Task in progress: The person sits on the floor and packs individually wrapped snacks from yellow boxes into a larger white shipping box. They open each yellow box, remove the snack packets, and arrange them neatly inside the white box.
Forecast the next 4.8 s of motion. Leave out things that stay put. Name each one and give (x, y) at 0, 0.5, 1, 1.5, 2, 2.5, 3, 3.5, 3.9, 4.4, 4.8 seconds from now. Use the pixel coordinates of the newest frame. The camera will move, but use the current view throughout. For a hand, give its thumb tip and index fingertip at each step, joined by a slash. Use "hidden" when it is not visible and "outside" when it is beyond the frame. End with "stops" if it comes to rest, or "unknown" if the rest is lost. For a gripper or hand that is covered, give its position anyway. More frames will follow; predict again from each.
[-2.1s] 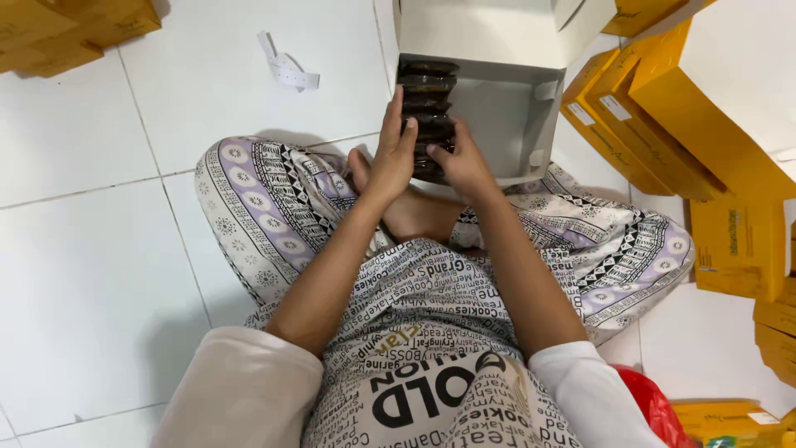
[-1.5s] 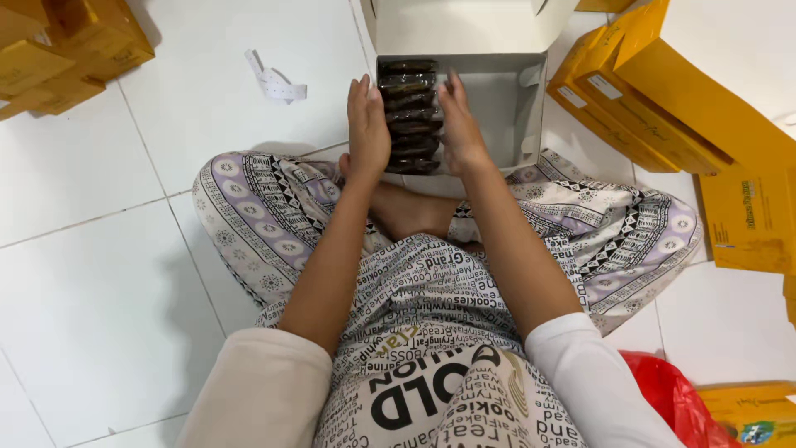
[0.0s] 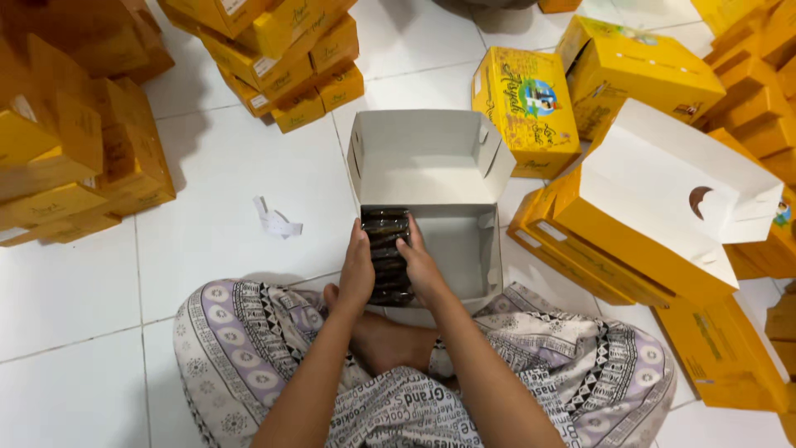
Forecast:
empty yellow snack box: (659, 212) (659, 212) (659, 212) (659, 212) (659, 212) (659, 212) (659, 212) (653, 224) outside stops
yellow box of wrapped snacks: (585, 249) (585, 249) (585, 249) (585, 249) (585, 249) (585, 249) (585, 249) (585, 249) (585, 249) (611, 236) (454, 255)
left hand: (361, 235)/(358, 223) (359, 239)/(357, 225) (356, 235)/(356, 223) (354, 234)/(354, 221) (359, 231)/(352, 220) (370, 238)/(359, 226) (534, 273)/(548, 239) (587, 283)/(598, 251) (579, 268)/(623, 229) (569, 285)/(594, 226) (465, 286)/(443, 227)
right hand: (398, 249)/(410, 219) (399, 246)/(409, 220) (401, 239)/(411, 218) (396, 235)/(407, 217) (410, 227)/(414, 218) (407, 227)/(410, 223) (590, 251)/(584, 250) (632, 269)/(618, 279) (701, 297)/(669, 296) (637, 239)/(615, 238) (474, 266)/(480, 252)

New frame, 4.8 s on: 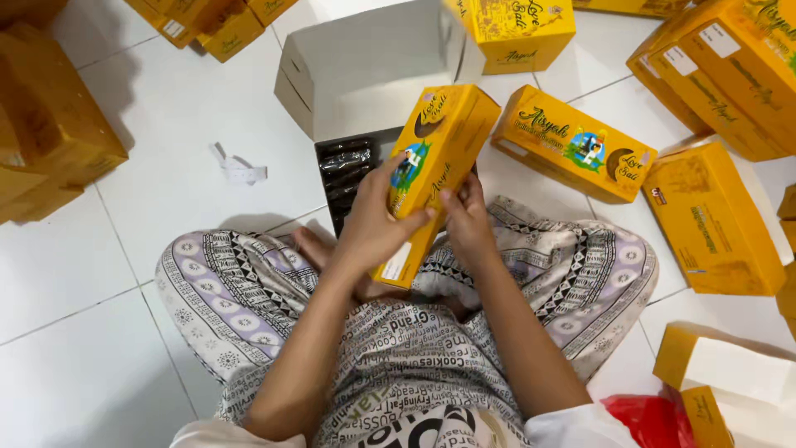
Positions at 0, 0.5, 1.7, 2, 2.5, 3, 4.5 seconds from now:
yellow box of wrapped snacks: (429, 180) (442, 197) (446, 215) (453, 210) (454, 199) (438, 199) (600, 107)
bunch of brown snack packets: hidden (453, 213) (475, 235) (479, 232) (496, 210) (492, 207) (489, 143)
bunch of brown snack packets: hidden (489, 173) hidden hidden hidden hidden (612, 136)
left hand: (432, 219)/(406, 155) (364, 176)/(384, 181) (441, 255)/(463, 222) (444, 256)/(464, 223) (463, 262)/(485, 241) (476, 281)/(481, 219) (489, 109)/(490, 127)
right hand: (447, 193)/(456, 174) (489, 232)/(524, 194) (474, 231)/(497, 185) (477, 226)/(502, 186) (489, 208)/(507, 182) (491, 195)/(500, 168) (619, 135)/(647, 131)

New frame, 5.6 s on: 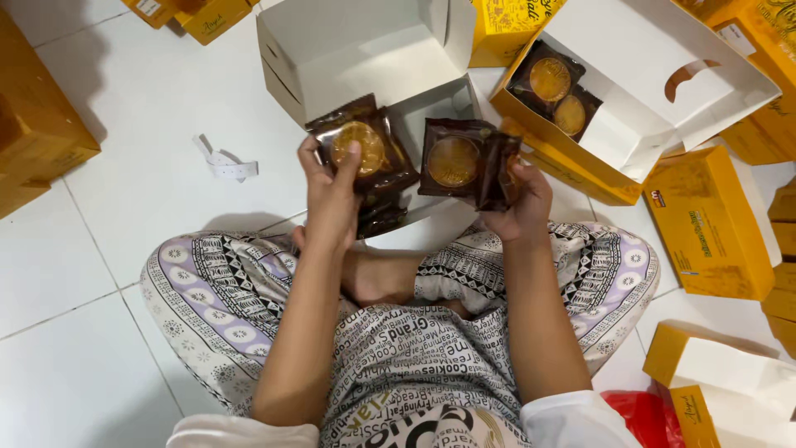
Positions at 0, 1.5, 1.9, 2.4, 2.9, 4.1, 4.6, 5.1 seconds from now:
large white cardboard box: (383, 100) (383, 100) (383, 100) (383, 100) (396, 116) (412, 117) stops
bunch of brown snack packets: (363, 149) (383, 226) (415, 202) (388, 127) (387, 146) (406, 162) stops
bunch of brown snack packets: (470, 164) (457, 206) (445, 206) (403, 146) (401, 164) (417, 172) stops
left hand: (362, 152)/(334, 140) (400, 215)/(383, 200) (437, 206)/(391, 165) (401, 172)/(364, 106) (409, 195)/(376, 118) (350, 209)/(356, 191) (379, 240)/(373, 227) (389, 231)/(370, 200)
right hand: (512, 171)/(497, 152) (463, 219)/(458, 188) (444, 207)/(445, 174) (411, 162)/(422, 101) (398, 181)/(425, 134) (423, 177)/(468, 144) (404, 226)/(409, 206) (408, 231)/(416, 203)

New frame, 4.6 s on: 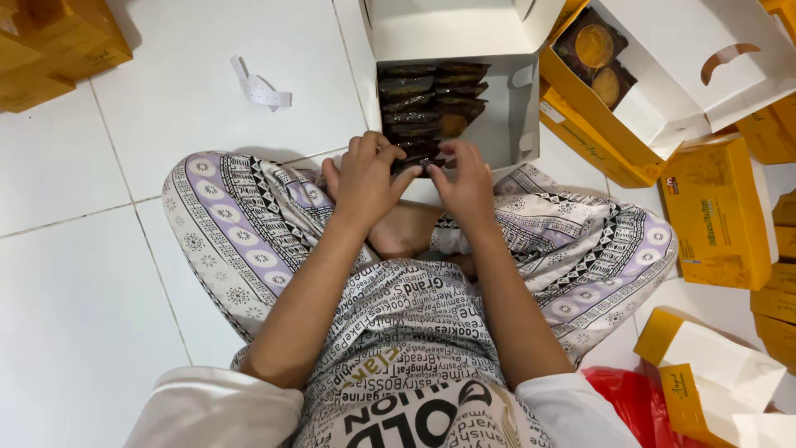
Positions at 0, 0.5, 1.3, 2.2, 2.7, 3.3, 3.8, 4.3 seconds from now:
row of dark snack packets: (408, 118) (408, 118) (406, 103) (409, 108) (424, 121) (429, 110) (416, 124) (409, 127)
single wrapped pie snack: (593, 45) (593, 45) (593, 45) (593, 45) (593, 45) (586, 50) (421, 69) (397, 94)
left hand: (409, 181)/(404, 168) (419, 175)/(405, 141) (417, 145)/(407, 117) (422, 132)/(408, 127) (421, 109)/(401, 87) (412, 119)/(408, 101) (403, 142)/(407, 118) (398, 139)/(403, 127)
right hand: (430, 176)/(439, 157) (434, 181)/(447, 154) (431, 163)/(442, 138) (439, 152)/(451, 130) (467, 138)/(471, 122) (578, 64)/(640, 53) (415, 86)/(442, 55) (410, 115)/(416, 94)

